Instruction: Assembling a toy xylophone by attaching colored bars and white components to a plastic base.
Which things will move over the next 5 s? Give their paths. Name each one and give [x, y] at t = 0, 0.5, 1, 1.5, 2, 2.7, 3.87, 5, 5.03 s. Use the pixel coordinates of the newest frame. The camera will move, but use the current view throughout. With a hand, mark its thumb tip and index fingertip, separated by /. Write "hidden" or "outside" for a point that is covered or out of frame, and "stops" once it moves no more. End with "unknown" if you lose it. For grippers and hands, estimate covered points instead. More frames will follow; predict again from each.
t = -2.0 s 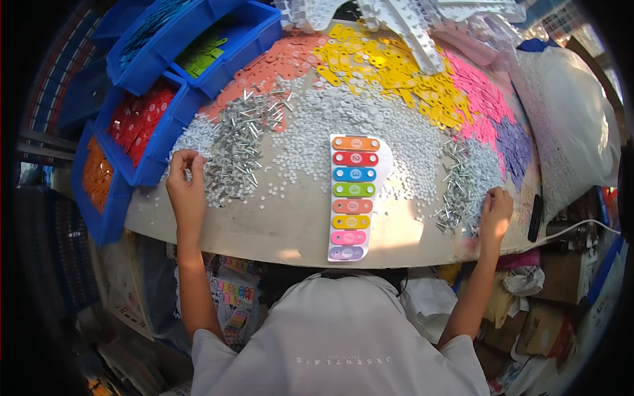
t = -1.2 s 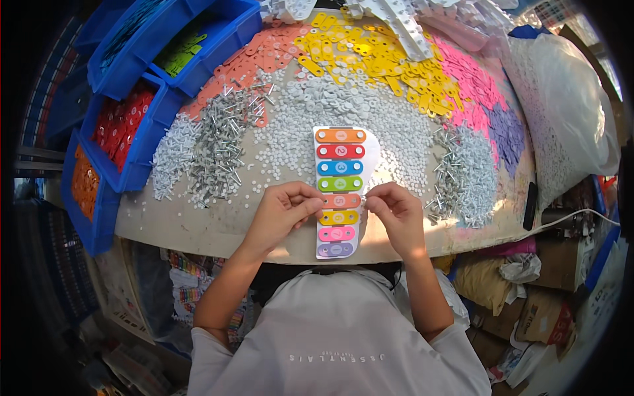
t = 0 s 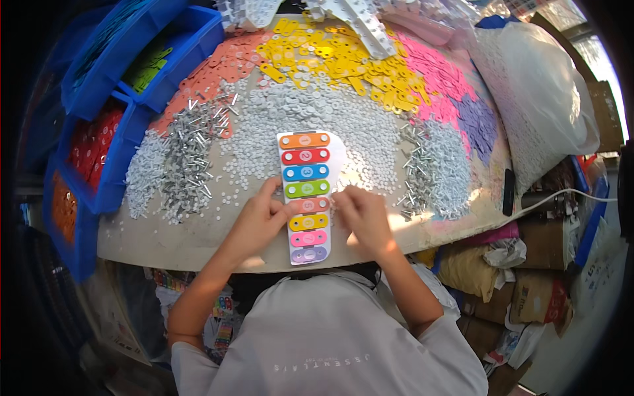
left hand: [297, 207]/[286, 186] [165, 198]/[166, 197] [156, 188]/[154, 186] [248, 219]/[249, 208] [295, 230]/[296, 223] [314, 220]/[303, 194] [166, 157]/[162, 155] [298, 245]/[299, 239] [299, 245]/[301, 239]
right hand: [336, 193]/[345, 205] [417, 166]/[421, 162] [353, 206]/[359, 205] [330, 219]/[336, 215] [327, 228]/[333, 223] [325, 219]/[329, 212] [451, 167]/[453, 165] [329, 241]/[329, 237] [328, 241]/[330, 236]

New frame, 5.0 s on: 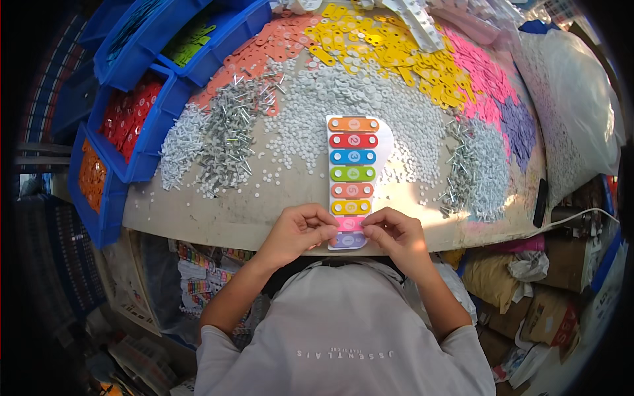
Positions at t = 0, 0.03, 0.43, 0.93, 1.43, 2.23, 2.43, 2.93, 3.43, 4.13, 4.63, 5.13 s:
toy xylophone with colored bars: [353, 181] [353, 181] [352, 180] [355, 180] [352, 181] [352, 181] [352, 181] [352, 181] [351, 180] [354, 176] [189, 251] [229, 291]
left hand: [333, 229]/[335, 224] [335, 229]/[336, 223] [349, 224]/[340, 198] [352, 223]/[351, 192] [198, 153]/[198, 151] [261, 201]/[264, 200] [326, 249]/[329, 244] [331, 245]/[332, 242] [342, 244]/[323, 206] [352, 231]/[338, 199] [244, 254]/[212, 247] [241, 284]/[238, 283]
right hand: [364, 229]/[365, 224] [364, 228]/[366, 223] [358, 224]/[369, 228] [361, 221]/[370, 227] [491, 176]/[495, 162] [480, 182]/[482, 180] [387, 237]/[389, 233] [365, 250]/[366, 242] [362, 250]/[372, 241] [368, 229]/[372, 226] [294, 272]/[283, 263] [326, 205]/[324, 200]

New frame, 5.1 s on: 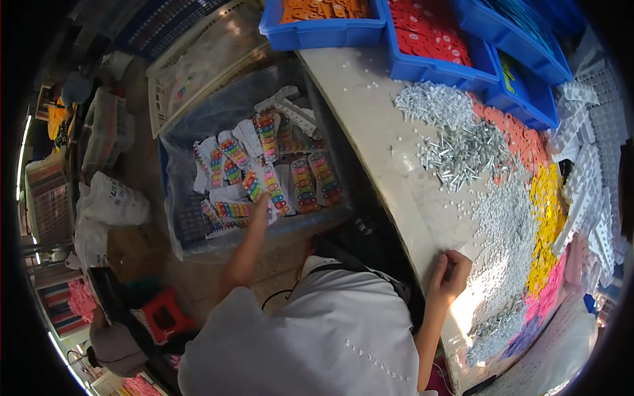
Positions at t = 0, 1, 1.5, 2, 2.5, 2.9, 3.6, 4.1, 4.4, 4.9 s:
white plastic xylophone base: hidden hidden [577, 211] [560, 253] [483, 260] [483, 269] [488, 273] stops
left hand: [267, 194]/[265, 189] [424, 253]/[442, 257] [435, 243]/[445, 241] [438, 245]/[452, 228] [440, 260]/[466, 226] [443, 268]/[469, 236] [479, 161]/[483, 158] [476, 161]/[484, 157] [500, 175]/[502, 172] [497, 244]/[500, 239]
right hand: [447, 256]/[449, 253] [449, 263]/[457, 258] [556, 232]/[572, 236] [526, 280]/[547, 281] [461, 290]/[475, 282] [495, 311]/[497, 308] [497, 304]/[503, 301] [499, 254]/[512, 251] [498, 246]/[505, 244] [503, 312]/[511, 307]

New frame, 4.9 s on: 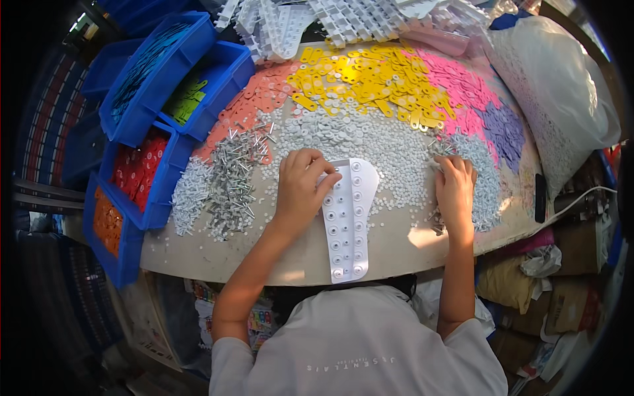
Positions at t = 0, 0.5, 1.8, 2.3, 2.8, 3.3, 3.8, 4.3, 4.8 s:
left hand: [335, 178]/[328, 174] [343, 182]/[334, 176] [245, 169]/[239, 163] [281, 199]/[280, 193] [308, 215]/[317, 205] [326, 212]/[323, 207] [344, 211]/[339, 205] [281, 203]/[274, 196] [248, 202]/[245, 198]
right hand: [443, 171]/[441, 159] [437, 169]/[438, 165] [432, 178]/[432, 176] [353, 201]/[348, 197] [345, 196]/[348, 193] [430, 178]/[433, 162] [444, 181]/[446, 176] [449, 182]/[449, 176] [448, 180]/[451, 175]

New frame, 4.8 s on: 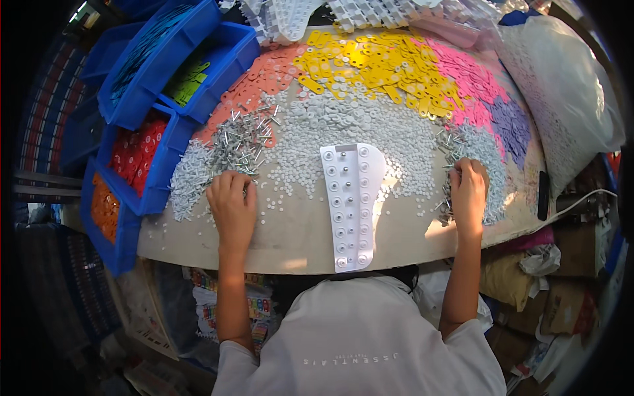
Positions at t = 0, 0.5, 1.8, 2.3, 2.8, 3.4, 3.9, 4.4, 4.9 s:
left hand: [251, 186]/[248, 183] [332, 222]/[329, 212] [292, 195]/[286, 193] [259, 188]/[254, 189] [326, 237]/[328, 223] [348, 265]/[350, 259] [347, 270]/[351, 264] [313, 140]/[310, 135] [327, 130]/[322, 125]
right hand: [456, 172]/[459, 168] [379, 217]/[378, 208] [458, 183]/[461, 171] [470, 180]/[471, 173] [364, 244]/[362, 234] [371, 244]/[362, 228] [372, 242]/[361, 228] [383, 156]/[383, 146] [368, 129]/[373, 125]

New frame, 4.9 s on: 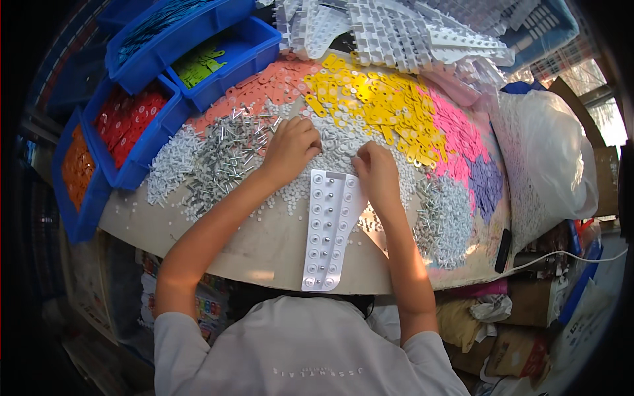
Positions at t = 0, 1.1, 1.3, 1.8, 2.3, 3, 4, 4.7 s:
left hand: [317, 152]/[314, 147] [316, 145]/[317, 144] [321, 155]/[322, 151] [321, 151]/[320, 148] [320, 182]/[319, 177] [316, 185]/[315, 180] [297, 144]/[296, 140] [302, 147]/[297, 142]
right hand: [355, 161]/[361, 158] [365, 160]/[367, 158] [369, 159]/[371, 158] [356, 184]/[356, 179] [351, 186]/[353, 180] [351, 194]/[352, 187] [366, 174]/[366, 169] [357, 173]/[360, 167]

